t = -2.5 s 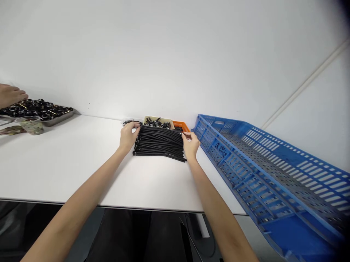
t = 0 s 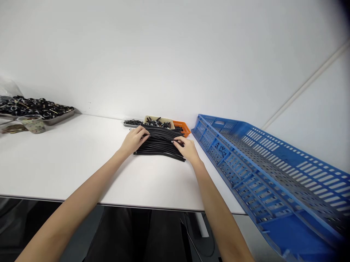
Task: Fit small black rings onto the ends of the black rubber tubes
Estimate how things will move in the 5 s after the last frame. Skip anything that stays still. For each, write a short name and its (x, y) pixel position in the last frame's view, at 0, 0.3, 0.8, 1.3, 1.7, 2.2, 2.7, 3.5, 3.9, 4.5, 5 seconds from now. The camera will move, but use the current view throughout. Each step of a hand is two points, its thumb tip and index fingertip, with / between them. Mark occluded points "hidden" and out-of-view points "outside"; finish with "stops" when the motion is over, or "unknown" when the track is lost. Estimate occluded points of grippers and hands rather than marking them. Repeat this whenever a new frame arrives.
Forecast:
black rubber tube: (160, 138) (162, 129) (161, 127) (160, 129) (160, 129) hidden hidden hidden hidden hidden hidden
black rubber tube: hidden hidden hidden hidden hidden hidden (162, 153) (162, 153) (160, 142) (160, 128) (161, 128)
left hand: (148, 135)/(149, 135) (141, 129)/(144, 129) (138, 125)/(140, 124) (137, 128)/(143, 126) (140, 129)/(145, 123) (139, 132)/(142, 129) (154, 153)/(154, 152) (153, 156)/(153, 156) (153, 141)/(152, 140) (138, 126)/(140, 126) (139, 128)/(142, 127)
right hand: (174, 141)/(173, 141) (184, 134)/(182, 134) (182, 134)/(182, 134) (183, 136)/(180, 135) (184, 137)/(181, 134) (176, 140)/(172, 138) (173, 141)/(170, 141) (175, 140)/(171, 140) (169, 144)/(168, 142) (184, 135)/(183, 133) (183, 138)/(182, 138)

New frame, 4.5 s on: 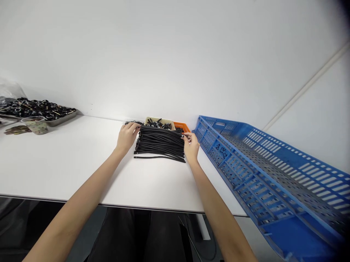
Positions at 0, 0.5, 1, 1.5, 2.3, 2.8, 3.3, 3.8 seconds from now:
black rubber tube: (160, 157) (160, 157) (160, 157) (161, 157) (161, 143) (162, 131) stops
left hand: (139, 128)/(141, 127) (140, 130)/(143, 128) (141, 132)/(143, 130) (154, 153)/(152, 154) (151, 141)/(151, 141) (143, 130)/(146, 130) (143, 127)/(145, 125) (141, 128)/(145, 127)
right hand: (185, 136)/(184, 135) (184, 139)/(183, 139) (183, 139)/(181, 140) (180, 139)/(179, 140) (169, 144)/(168, 144) (181, 135)/(182, 136) (186, 135)/(184, 133) (184, 137)/(182, 133)

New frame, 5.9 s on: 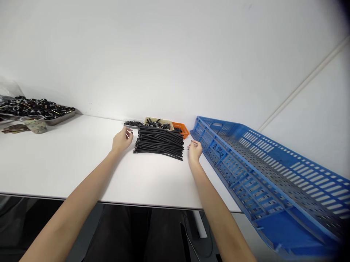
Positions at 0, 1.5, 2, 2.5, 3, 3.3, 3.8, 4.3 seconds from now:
left hand: (131, 135)/(131, 133) (137, 138)/(133, 144) (137, 140)/(135, 142) (139, 145)/(139, 141) (137, 144)/(138, 142) (137, 145)/(139, 141) (137, 145)/(138, 142) (144, 143)/(139, 142)

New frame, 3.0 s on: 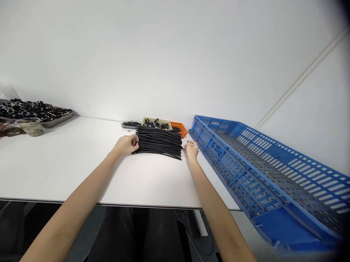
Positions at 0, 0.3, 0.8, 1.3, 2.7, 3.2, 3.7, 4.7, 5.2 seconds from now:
black rubber tube: (158, 150) (158, 150) (159, 152) (161, 149) (159, 124) (158, 128) (158, 129) hidden hidden
left hand: (135, 145)/(137, 143) (135, 145)/(137, 142) (135, 145)/(136, 143) (142, 143)/(137, 143) (138, 122)/(138, 121) (137, 123)/(138, 126) (130, 124)/(133, 125) (128, 133)/(128, 139) (130, 133)/(130, 142)
right hand: (188, 143)/(187, 141) (189, 143)/(188, 141) (189, 143)/(188, 141) (178, 139)/(177, 137) (182, 131)/(182, 130) (181, 132)/(180, 130) (184, 132)/(183, 131) (185, 138)/(183, 137) unknown

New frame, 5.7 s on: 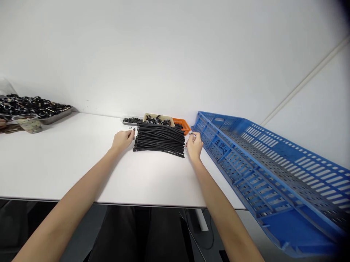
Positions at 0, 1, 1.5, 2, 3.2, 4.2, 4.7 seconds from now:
black rubber tube: hidden hidden (161, 147) (164, 144) (160, 124) (160, 125) hidden
left hand: (134, 131)/(133, 141) (141, 137)/(135, 143) (141, 143)/(139, 141) (144, 137)/(142, 137) (136, 121)/(135, 121) (134, 122)/(136, 120) (134, 129)/(132, 135)
right hand: (192, 135)/(190, 134) (191, 134)/(189, 134) (191, 134)/(189, 134) (191, 134)/(189, 134) (184, 131)/(183, 130) (188, 131)/(186, 128) (177, 136)/(174, 134)

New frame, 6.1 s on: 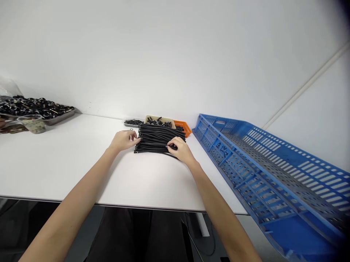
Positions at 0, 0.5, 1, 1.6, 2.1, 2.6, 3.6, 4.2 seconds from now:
black rubber tube: (160, 146) (161, 136) (161, 127) (163, 122) (163, 125) (162, 126) hidden hidden
left hand: (139, 139)/(135, 140) (142, 132)/(141, 133) (140, 124)/(140, 123) (145, 119)/(144, 120) (143, 121)/(142, 120) (141, 122)/(141, 123) (136, 122)/(136, 123) (139, 134)/(134, 140)
right hand: (169, 146)/(168, 147) (172, 141)/(171, 141) (182, 134)/(180, 133) (184, 128)/(182, 127) (182, 129)/(179, 127) (185, 130)/(182, 127) (178, 135)/(174, 135) (180, 140)/(180, 145)

